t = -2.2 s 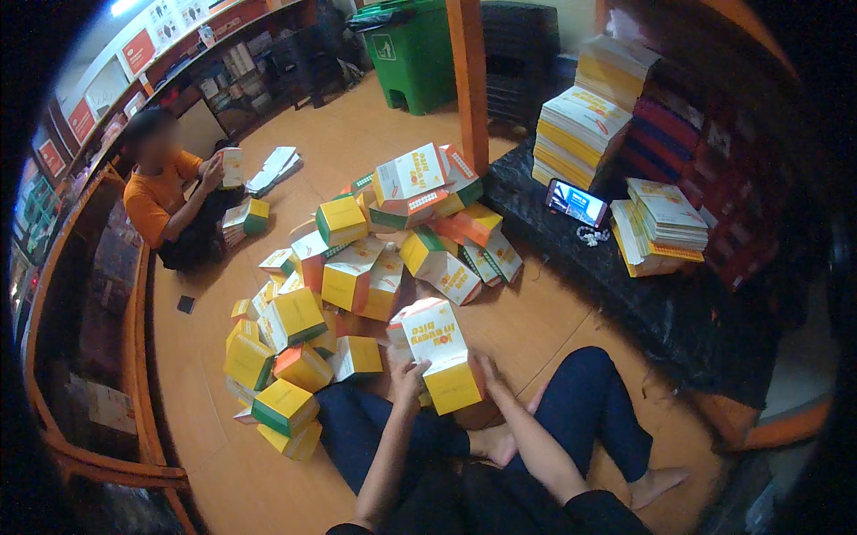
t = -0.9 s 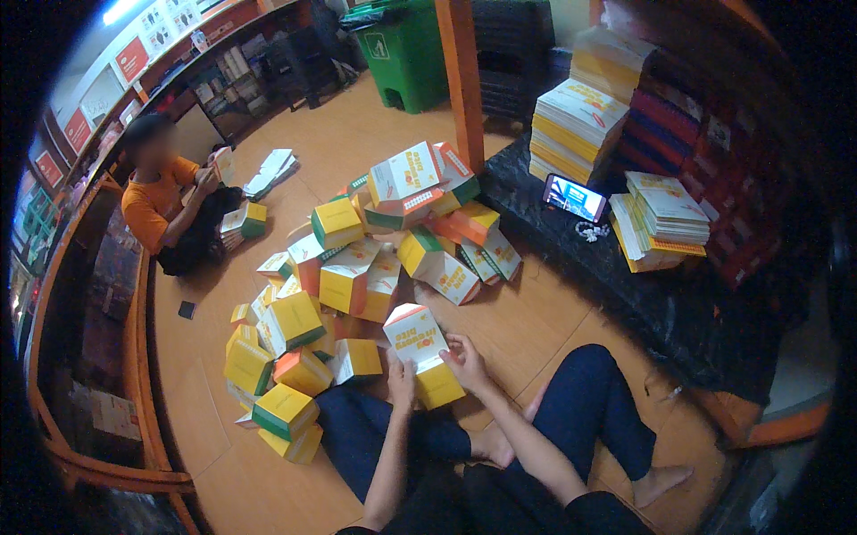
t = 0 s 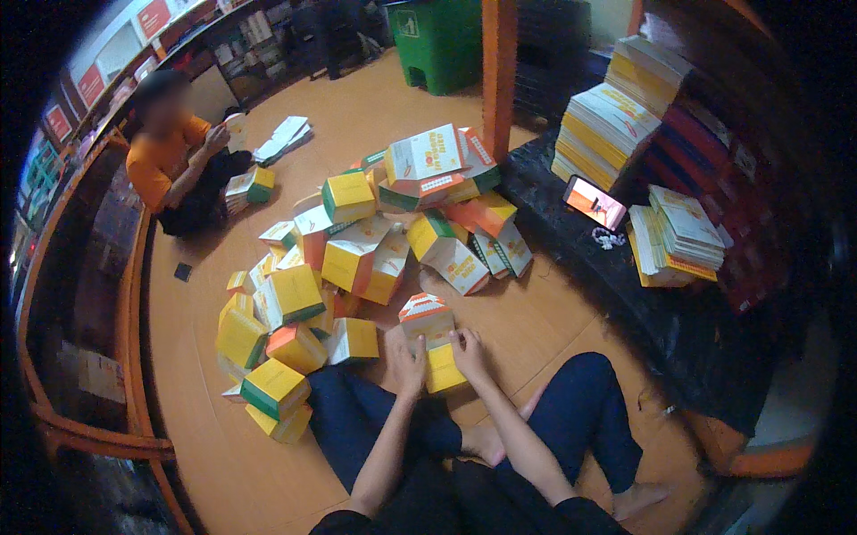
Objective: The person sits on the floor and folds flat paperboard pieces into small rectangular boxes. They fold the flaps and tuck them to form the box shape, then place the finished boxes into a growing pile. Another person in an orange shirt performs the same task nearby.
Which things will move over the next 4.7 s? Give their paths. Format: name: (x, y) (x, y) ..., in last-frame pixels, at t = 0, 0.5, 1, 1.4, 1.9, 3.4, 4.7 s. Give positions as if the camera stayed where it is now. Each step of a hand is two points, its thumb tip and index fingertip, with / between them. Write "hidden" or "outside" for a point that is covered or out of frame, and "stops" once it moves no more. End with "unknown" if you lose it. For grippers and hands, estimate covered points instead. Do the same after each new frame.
yellow and white paperboard box: (438, 350) (440, 353) (438, 338) (443, 345) (446, 345) (462, 367) hidden
yellow and white paperboard box: (445, 250) (445, 250) (445, 250) (445, 250) (439, 254) (440, 331) (455, 347)
left hand: (420, 339)/(412, 337) (425, 345)/(413, 352) (449, 357)/(430, 341) (462, 360)/(445, 345) (456, 359)/(440, 345) (444, 348)/(429, 340) (458, 359)/(430, 339)
right hand: (452, 333)/(457, 338) (458, 338)/(465, 338) (461, 337)/(472, 336) (476, 296)/(492, 279) (472, 283)/(480, 278) (431, 320)/(417, 304) (459, 326)/(464, 309)

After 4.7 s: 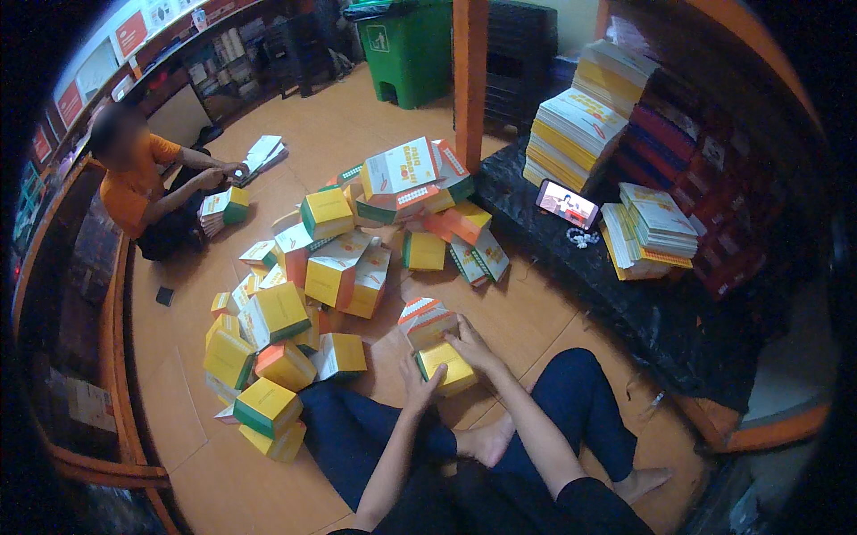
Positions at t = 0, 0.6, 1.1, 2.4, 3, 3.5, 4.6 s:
bunch of nested yellow and green boxes: (477, 258) (477, 258) (477, 258) (482, 254) (490, 295) (515, 338) (460, 370)
left hand: (444, 366)/(416, 349) (455, 372)/(420, 360) (431, 368)/(435, 368) (434, 366)/(432, 364) (440, 363)/(435, 360) (441, 361)/(440, 359) (446, 405)/(425, 377)
right hand: (443, 334)/(447, 317) (437, 331)/(453, 320) (442, 345)/(462, 334) (493, 258)/(488, 261) (520, 322)/(517, 319) (530, 341)/(531, 324) (486, 375)/(484, 354)

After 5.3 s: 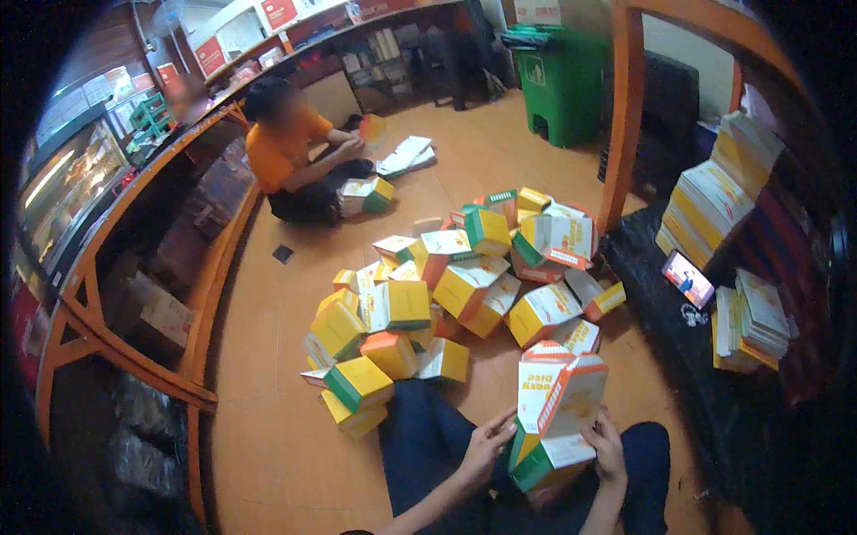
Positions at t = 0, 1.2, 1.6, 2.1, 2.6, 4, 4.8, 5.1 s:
bunch of nested yellow and green boxes: (556, 421) (542, 441) (550, 436) (534, 452) (546, 416) (541, 418) (536, 441) (537, 447)
left hand: (517, 426)/(519, 411) (527, 461)/(516, 426) (532, 455)/(527, 426) (517, 451)/(513, 436) (529, 415)/(525, 400) (547, 424)/(521, 401) (533, 425)/(529, 413) (531, 423)/(528, 415)
right hand: (580, 429)/(579, 410) (557, 443)/(570, 420) (564, 435)/(582, 421) (535, 455)/(555, 435) (558, 420)/(571, 402) (542, 383)/(564, 360) (526, 422)/(538, 401) (522, 422)/(535, 413)

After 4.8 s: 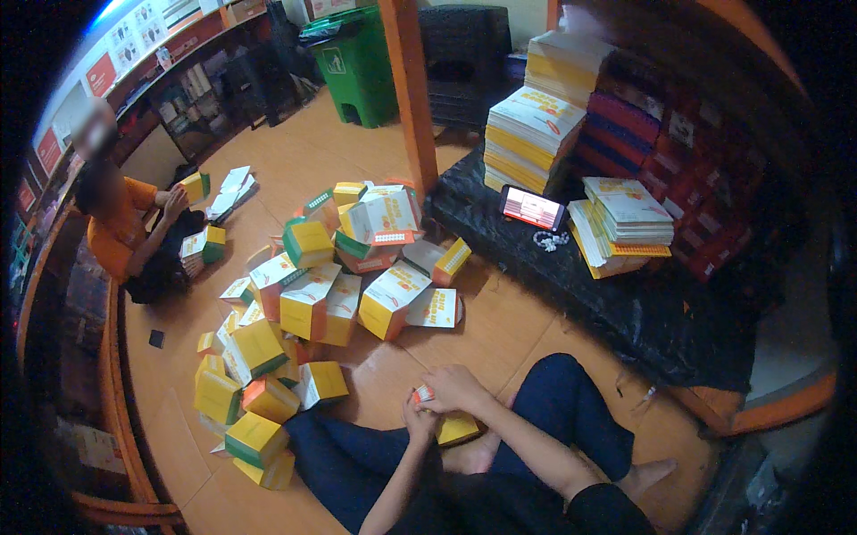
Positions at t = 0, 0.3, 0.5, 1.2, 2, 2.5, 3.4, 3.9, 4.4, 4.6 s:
bunch of nested yellow and green boxes: (449, 417) (453, 422) (457, 420) (453, 414) (437, 404) (421, 392) (428, 391) (419, 367) (419, 367) hidden
yellow and white paperboard box: (253, 439) (253, 439) (253, 439) (253, 439) (253, 439) (253, 439) (236, 456) (433, 417) (444, 407) (441, 400)
left hand: (439, 403)/(430, 393) (437, 402)/(431, 395) (445, 406)/(434, 401) (448, 399)/(436, 397) (435, 391)/(419, 384) (395, 391)/(371, 383) (216, 474)/(204, 463) (411, 418)/(393, 400) (424, 409)/(414, 404) (425, 401)/(419, 401)
right hand: (423, 408)/(426, 384) (420, 409)/(429, 394) (415, 400)/(435, 395) (414, 392)/(440, 387) (428, 382)/(406, 366) (418, 394)/(411, 372) (438, 395)/(444, 377) (460, 411)/(450, 379) (452, 395)/(457, 378) (451, 387)/(460, 374)

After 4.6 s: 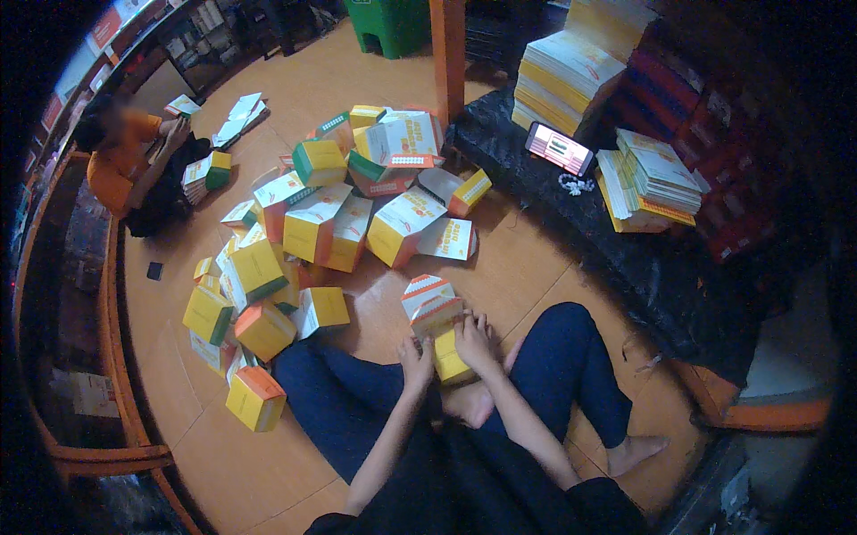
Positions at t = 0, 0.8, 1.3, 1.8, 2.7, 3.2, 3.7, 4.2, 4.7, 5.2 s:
yellow and white paperboard box: (445, 337) (441, 322) (438, 319) (440, 322) (430, 296) (430, 296) hidden hidden hidden hidden
yellow and white paperboard box: (254, 393) (254, 393) (258, 389) (211, 387) (445, 374) (452, 342) (441, 324) (431, 327) (432, 329) (441, 328)
yellow and white paperboard box: (264, 330) (264, 330) (264, 330) (264, 330) (264, 330) (264, 330) (264, 330) (264, 330) (279, 319) (280, 314)
left hand: (427, 337)/(421, 336) (342, 340)/(331, 333) (238, 395)/(247, 391) (226, 437)/(211, 407) (430, 372)/(415, 348) (444, 337)/(420, 333) (435, 326)/(419, 319) (279, 329)/(250, 343) (264, 317)/(257, 322) (256, 321)/(265, 324)
right hand: (456, 325)/(466, 312) (440, 326)/(439, 306) (439, 326)/(440, 305) (435, 329)/(434, 312) (451, 364)/(453, 341) (459, 330)/(472, 311) (455, 308)/(479, 295) (437, 332)/(439, 328) (441, 347)/(440, 343) (439, 345)/(436, 341)

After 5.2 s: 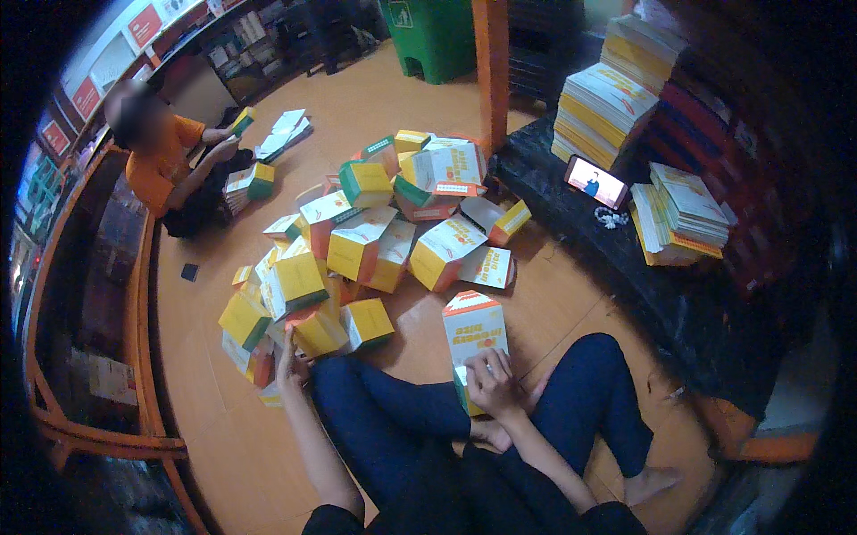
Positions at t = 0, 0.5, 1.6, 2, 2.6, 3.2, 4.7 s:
yellow and white paperboard box: (478, 352) (479, 349) (479, 315) (479, 315) (479, 315) (479, 315) hidden
yellow and white paperboard box: (316, 328) (324, 364) (485, 380) (487, 381) (490, 373) (480, 367) (485, 344)
left hand: (291, 332)/(299, 335) (303, 379)/(312, 367) (473, 382)/(456, 359) (469, 382)/(460, 359) (472, 370)/(462, 356) (458, 358)/(448, 359) (480, 357)/(460, 350)
right hand: (473, 369)/(471, 365) (476, 365)/(476, 362) (504, 347)/(499, 345) (523, 333)/(505, 343) (518, 332)/(504, 338) (508, 334)/(502, 339) (493, 315)/(500, 304)

